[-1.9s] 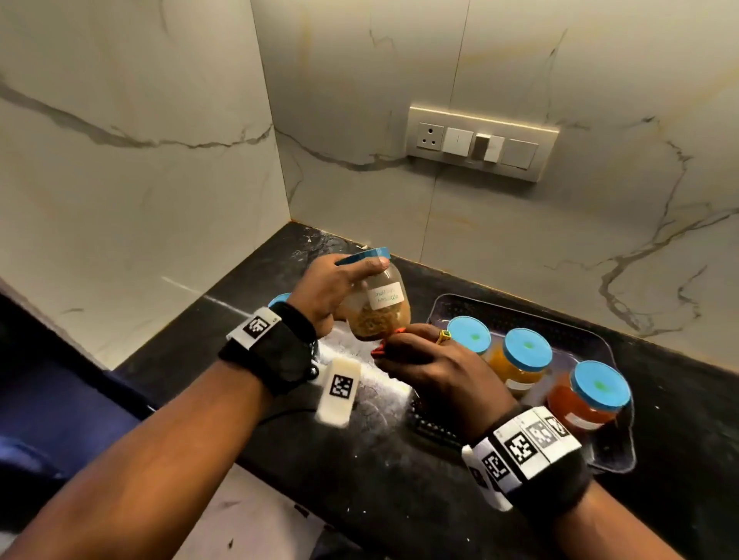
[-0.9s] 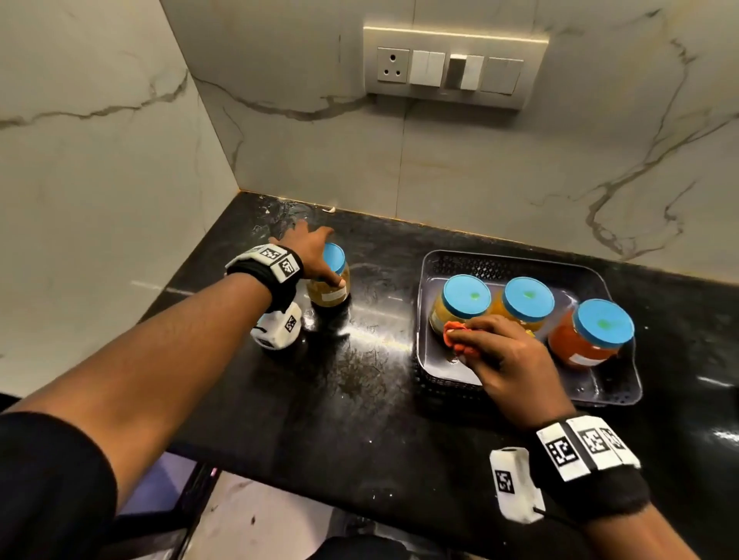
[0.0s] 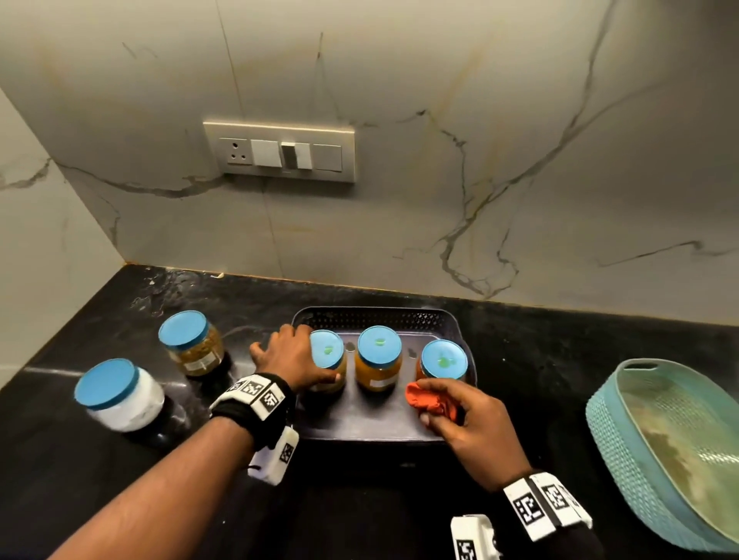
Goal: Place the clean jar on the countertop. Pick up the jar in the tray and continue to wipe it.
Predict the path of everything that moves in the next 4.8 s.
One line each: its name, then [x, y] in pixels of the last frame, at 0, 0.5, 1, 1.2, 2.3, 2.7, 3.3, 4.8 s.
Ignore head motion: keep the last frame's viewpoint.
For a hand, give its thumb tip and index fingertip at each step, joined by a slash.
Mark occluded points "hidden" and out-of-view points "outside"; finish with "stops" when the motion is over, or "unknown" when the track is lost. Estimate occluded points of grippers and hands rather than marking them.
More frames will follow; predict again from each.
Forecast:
blue-lidded jar of tan powder: [326, 360] [316, 343] [305, 381] [305, 381] [300, 381] [309, 371] [314, 373] [285, 384]
orange cloth: [428, 398] [424, 393] [369, 369] [372, 356] [298, 367] [317, 359] [338, 364] [346, 392]
left hand: [339, 373]/[309, 334] [333, 359]/[299, 310] [324, 403]/[307, 335] [329, 416]/[307, 347] [337, 413]/[322, 338] [340, 411]/[325, 330] [344, 413]/[323, 330] [319, 397]/[297, 332]
right hand: [425, 420]/[416, 387] [413, 405]/[414, 371] [360, 398]/[361, 344] [363, 385]/[363, 333] [326, 369]/[298, 347] [341, 354]/[326, 333] [358, 350]/[334, 337] [362, 378]/[330, 364]

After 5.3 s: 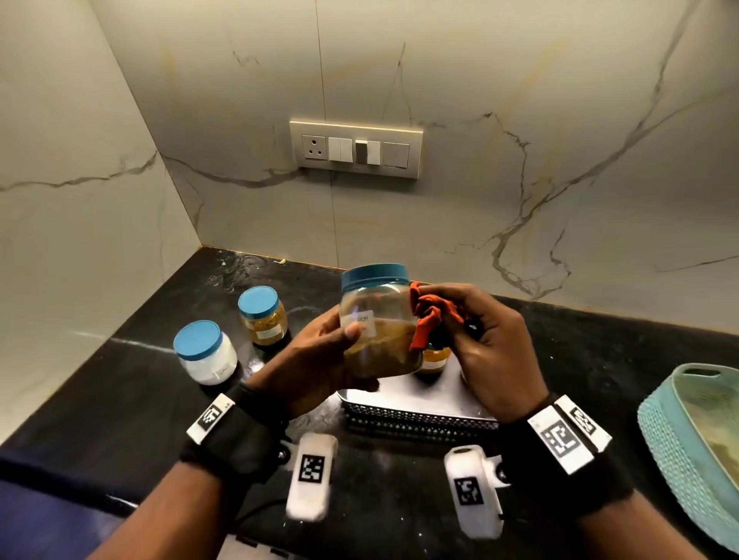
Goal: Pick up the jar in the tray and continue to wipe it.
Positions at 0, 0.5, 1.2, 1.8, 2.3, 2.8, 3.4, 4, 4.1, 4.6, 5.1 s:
blue-lidded jar of tan powder: [379, 322] [371, 340] [346, 308] [336, 309] [347, 302] [359, 303] [371, 303] [368, 295] [361, 290] [363, 291] [374, 291]
orange cloth: [430, 316] [383, 314] [369, 286] [360, 307] [378, 283] [383, 309] [401, 304] [394, 281] [390, 287] [389, 291] [395, 268]
left hand: [367, 329]/[382, 308] [392, 335]/[377, 304] [355, 297]/[368, 285] [338, 301]/[357, 287] [340, 295]/[364, 276] [366, 279]/[363, 277] [381, 269]/[395, 279] [361, 264]/[384, 271] [353, 261]/[374, 264] [360, 260]/[395, 269] [361, 261]/[381, 259]
right hand: [435, 318]/[423, 293] [391, 320]/[385, 288] [385, 308]/[366, 299] [385, 324]/[355, 313] [401, 292]/[378, 269] [383, 330]/[363, 317] [420, 322]/[391, 316] [415, 315]/[389, 286] [384, 342]/[378, 294] [399, 317]/[385, 294] [403, 291]/[399, 258]

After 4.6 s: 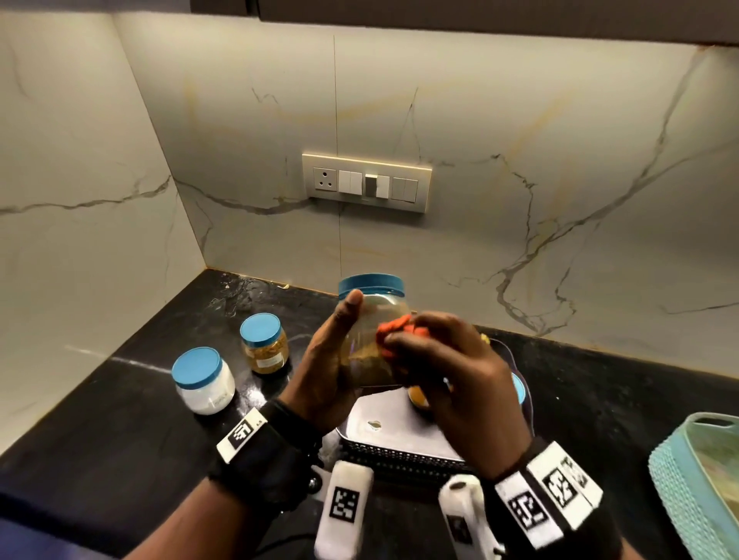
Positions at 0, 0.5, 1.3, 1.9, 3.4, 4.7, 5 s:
blue-lidded jar of tan powder: [372, 331] [382, 331] [387, 326] [386, 331] [383, 328] [370, 314] [389, 331]
orange cloth: [398, 334] [404, 309] [409, 326] [391, 351] [383, 354] [392, 346] [388, 360]
left hand: [370, 302]/[404, 308] [371, 303]/[390, 297] [385, 299]/[403, 297] [362, 302]/[394, 306] [353, 301]/[390, 307] [358, 289]/[392, 296] [385, 307]/[398, 305]
right hand: [407, 361]/[394, 337] [412, 333]/[408, 299] [411, 348]/[404, 321] [394, 369]/[384, 348] [394, 364]/[378, 355] [400, 360]/[383, 346] [405, 377]/[378, 362]

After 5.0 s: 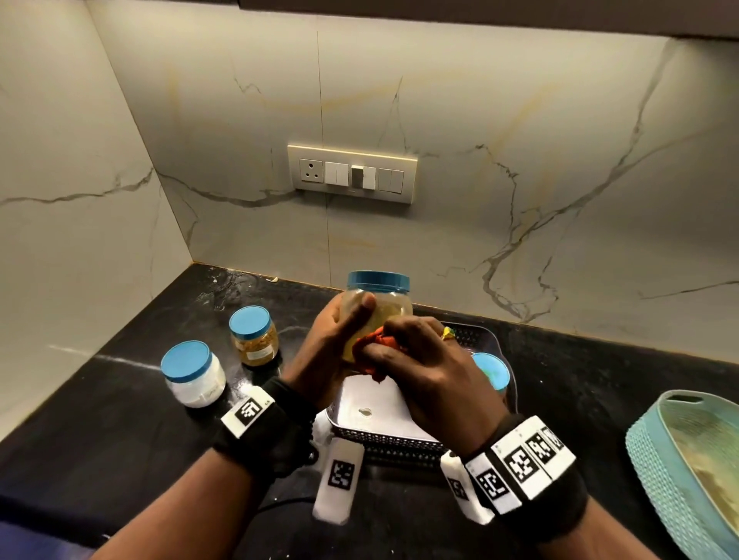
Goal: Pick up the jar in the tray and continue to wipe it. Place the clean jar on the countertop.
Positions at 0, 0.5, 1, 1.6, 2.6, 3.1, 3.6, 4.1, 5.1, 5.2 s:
blue-lidded jar of tan powder: [376, 319] [372, 328] [384, 331] [377, 337] [355, 332] [332, 339] [308, 360] [253, 345] [233, 398] [241, 386]
orange cloth: [375, 346] [392, 325] [415, 289] [388, 342] [393, 322] [341, 336] [357, 342] [307, 354] [312, 403] [325, 399]
left hand: [371, 295]/[385, 294] [373, 300]/[384, 298] [384, 303]/[393, 296] [386, 316]/[386, 308] [342, 309]/[381, 307] [320, 315]/[349, 305] [318, 339]/[319, 308] [253, 315]/[248, 301] [236, 408]/[230, 358] [240, 398]/[239, 350]
right hand: [392, 362]/[366, 348] [402, 338]/[381, 326] [423, 304]/[409, 285] [395, 360]/[372, 346] [398, 346]/[392, 311] [351, 351]/[337, 327] [358, 359]/[352, 326] [305, 361]/[299, 336] [317, 417]/[309, 391] [330, 410]/[322, 389]

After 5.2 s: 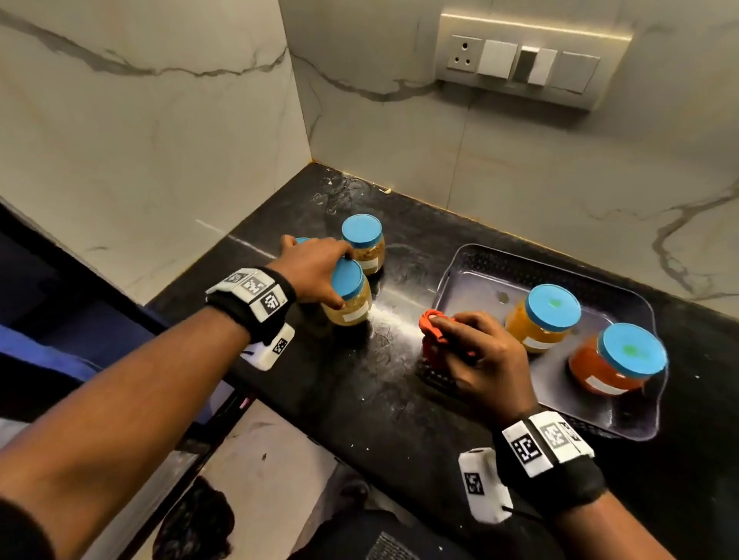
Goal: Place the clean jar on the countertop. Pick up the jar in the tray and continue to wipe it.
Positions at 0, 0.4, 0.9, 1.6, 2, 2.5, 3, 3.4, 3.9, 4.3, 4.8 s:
blue-lidded jar of yellow powder: [543, 318] [543, 318] [543, 318] [573, 324] [590, 306] [585, 325] [579, 344] [593, 357] [603, 358] [624, 361] [624, 348]
orange cloth: [434, 329] [475, 337] [524, 335] [720, 435] [697, 424] [651, 327] [574, 303] [593, 312] [574, 312] [601, 316] [597, 304]
left hand: [345, 303]/[349, 257] [352, 295]/[361, 252] [402, 276]/[398, 230] [555, 348]/[537, 285] [558, 326]/[542, 271] [562, 350]/[539, 276] [567, 378]/[566, 289] [574, 392]/[577, 303] [579, 385]/[591, 304] [589, 395]/[594, 307] [593, 384]/[591, 291]
right hand: [437, 341]/[432, 317] [472, 347]/[469, 320] [514, 345]/[523, 308] [702, 433]/[737, 395] [701, 438]/[704, 396] [643, 348]/[671, 295] [574, 343]/[564, 292] [599, 340]/[584, 303] [584, 343]/[574, 304] [607, 339]/[598, 307] [610, 328]/[596, 294]

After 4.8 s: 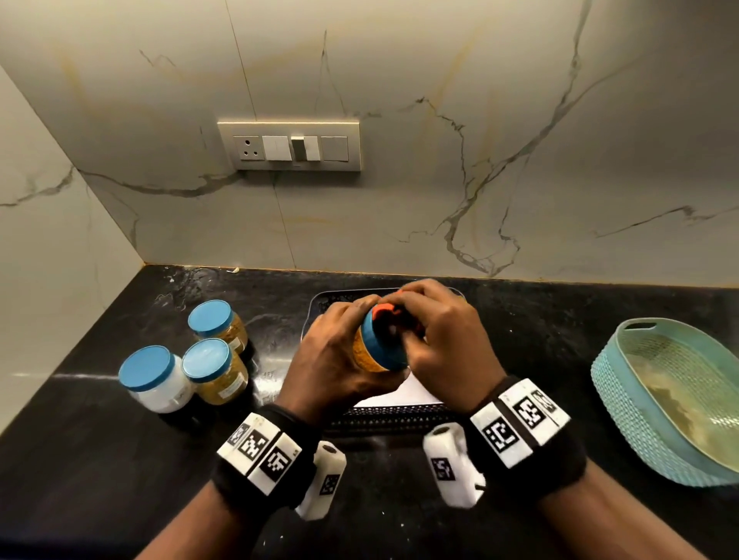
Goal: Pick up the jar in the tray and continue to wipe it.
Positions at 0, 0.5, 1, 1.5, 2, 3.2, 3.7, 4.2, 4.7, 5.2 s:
blue-lidded jar of yellow powder: [376, 343] [373, 345] [365, 331] [355, 321] [369, 334] [387, 323] [381, 326] [367, 338] [357, 329] [349, 308]
orange cloth: [386, 313] [378, 313] [391, 322] [384, 342] [365, 301] [402, 298] [384, 300] [434, 292] [403, 312] [365, 306]
left hand: [408, 373]/[386, 304] [400, 376]/[384, 309] [390, 365]/[364, 299] [386, 355]/[354, 292] [397, 362]/[375, 305] [412, 358]/[388, 293] [412, 358]/[390, 293] [395, 346]/[368, 296] [359, 300]/[357, 291] [342, 276]/[362, 282]
right hand: [399, 327]/[383, 306] [391, 331]/[374, 309] [403, 335]/[389, 315] [394, 365]/[373, 334] [382, 309]/[358, 294] [422, 309]/[395, 288] [406, 307]/[380, 285] [441, 299]/[423, 268] [398, 331]/[399, 283] [378, 340]/[359, 324]

